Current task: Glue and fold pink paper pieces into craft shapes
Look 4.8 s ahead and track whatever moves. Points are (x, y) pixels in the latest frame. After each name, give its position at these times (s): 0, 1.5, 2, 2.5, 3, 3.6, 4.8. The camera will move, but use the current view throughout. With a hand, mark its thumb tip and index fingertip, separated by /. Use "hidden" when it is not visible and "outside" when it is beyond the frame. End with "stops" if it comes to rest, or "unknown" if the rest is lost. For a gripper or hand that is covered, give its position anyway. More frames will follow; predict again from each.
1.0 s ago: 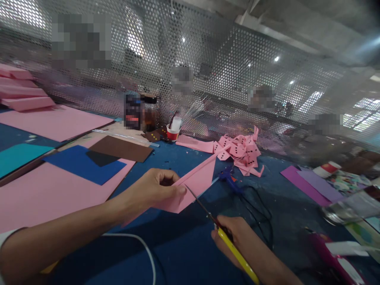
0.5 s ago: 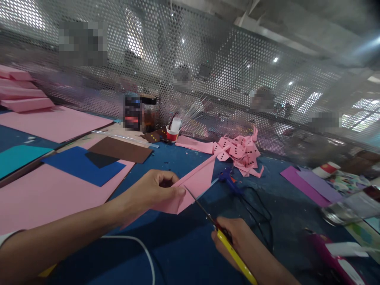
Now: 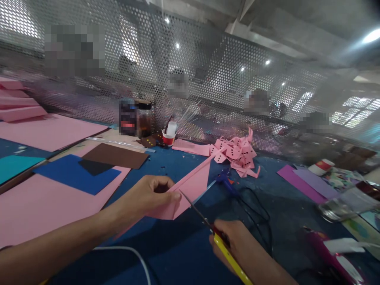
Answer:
scissors with red and yellow handles: (213, 230) (202, 193) (87, 182) (88, 186) stops
folded pink paper piece: (180, 195) (177, 198) (177, 205) (177, 212) (188, 214) (189, 217) (187, 227)
right hand: (215, 240)/(222, 250) (196, 213)/(208, 207) (97, 192)/(109, 181) (158, 173)/(154, 171) (222, 208)/(219, 205) (210, 223)/(214, 223) (195, 240)/(195, 244)

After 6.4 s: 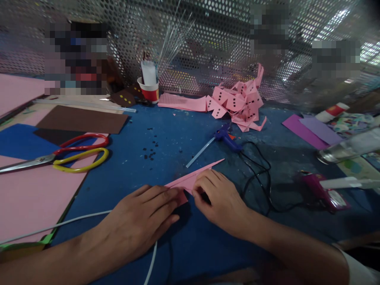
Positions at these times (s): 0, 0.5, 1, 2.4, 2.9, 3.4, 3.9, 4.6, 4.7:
right hand: (197, 190)/(197, 195) (197, 189)/(198, 194) (197, 189)/(197, 194) (198, 188)/(197, 193) (201, 188)/(193, 187) (203, 191)/(189, 192) stops

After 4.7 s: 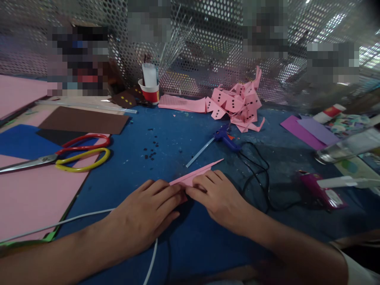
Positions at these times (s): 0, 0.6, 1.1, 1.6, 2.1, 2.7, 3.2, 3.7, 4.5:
right hand: (199, 193)/(188, 191) (199, 198)/(190, 195) (200, 197)/(189, 195) (205, 197)/(193, 197) (206, 196)/(194, 197) (204, 195)/(192, 195) (204, 197)/(191, 197) (204, 196)/(192, 197) (205, 197)/(194, 196)

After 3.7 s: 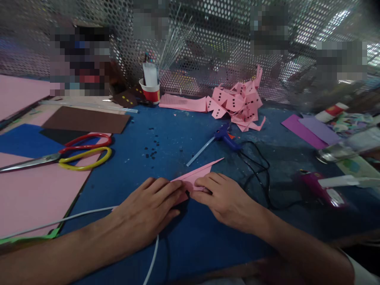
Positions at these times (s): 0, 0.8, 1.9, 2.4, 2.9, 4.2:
right hand: (205, 195)/(193, 196) (205, 195)/(195, 195) (198, 191)/(183, 186) (205, 193)/(192, 193) (206, 192)/(192, 193) (206, 195)/(195, 197)

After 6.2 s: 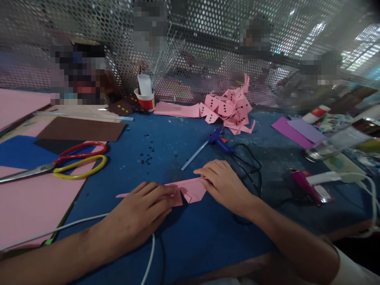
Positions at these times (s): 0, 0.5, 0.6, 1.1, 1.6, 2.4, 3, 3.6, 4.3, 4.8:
folded pink paper piece: (183, 188) (183, 187) (183, 188) (182, 190) (180, 188) (179, 194) (180, 195) stops
left hand: (167, 206)/(178, 204) (163, 198)/(172, 199) (167, 201)/(173, 200) (171, 200)/(175, 196) (167, 198)/(173, 196) (165, 187)/(171, 188) (166, 189)/(170, 192) (165, 189)/(164, 194) (167, 189)/(169, 191) (167, 189)/(169, 191)
right hand: (203, 179)/(196, 174) (198, 187)/(198, 184) (198, 187)/(197, 184) (195, 191)/(192, 187) (191, 189)/(188, 189) (177, 187)/(175, 185) (177, 186)/(175, 185) (178, 186)/(176, 185) stops

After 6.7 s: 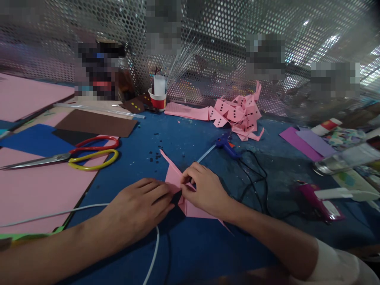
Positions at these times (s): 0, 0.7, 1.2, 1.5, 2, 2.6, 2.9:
folded pink paper piece: (183, 198) (184, 193) (185, 195) (186, 192) (186, 195) (193, 180) (191, 176)
left hand: (173, 202)/(174, 201) (169, 203)/(174, 200) (170, 202)/(176, 198) (169, 202)/(174, 200) (168, 201)/(176, 199) (184, 181)/(184, 178) (185, 171)/(181, 177)
right hand: (187, 185)/(184, 184) (182, 188)/(182, 183) (189, 184)/(184, 182) (192, 182)/(186, 183) (190, 188)/(186, 183) (202, 175)/(200, 171) (204, 171)/(201, 163)

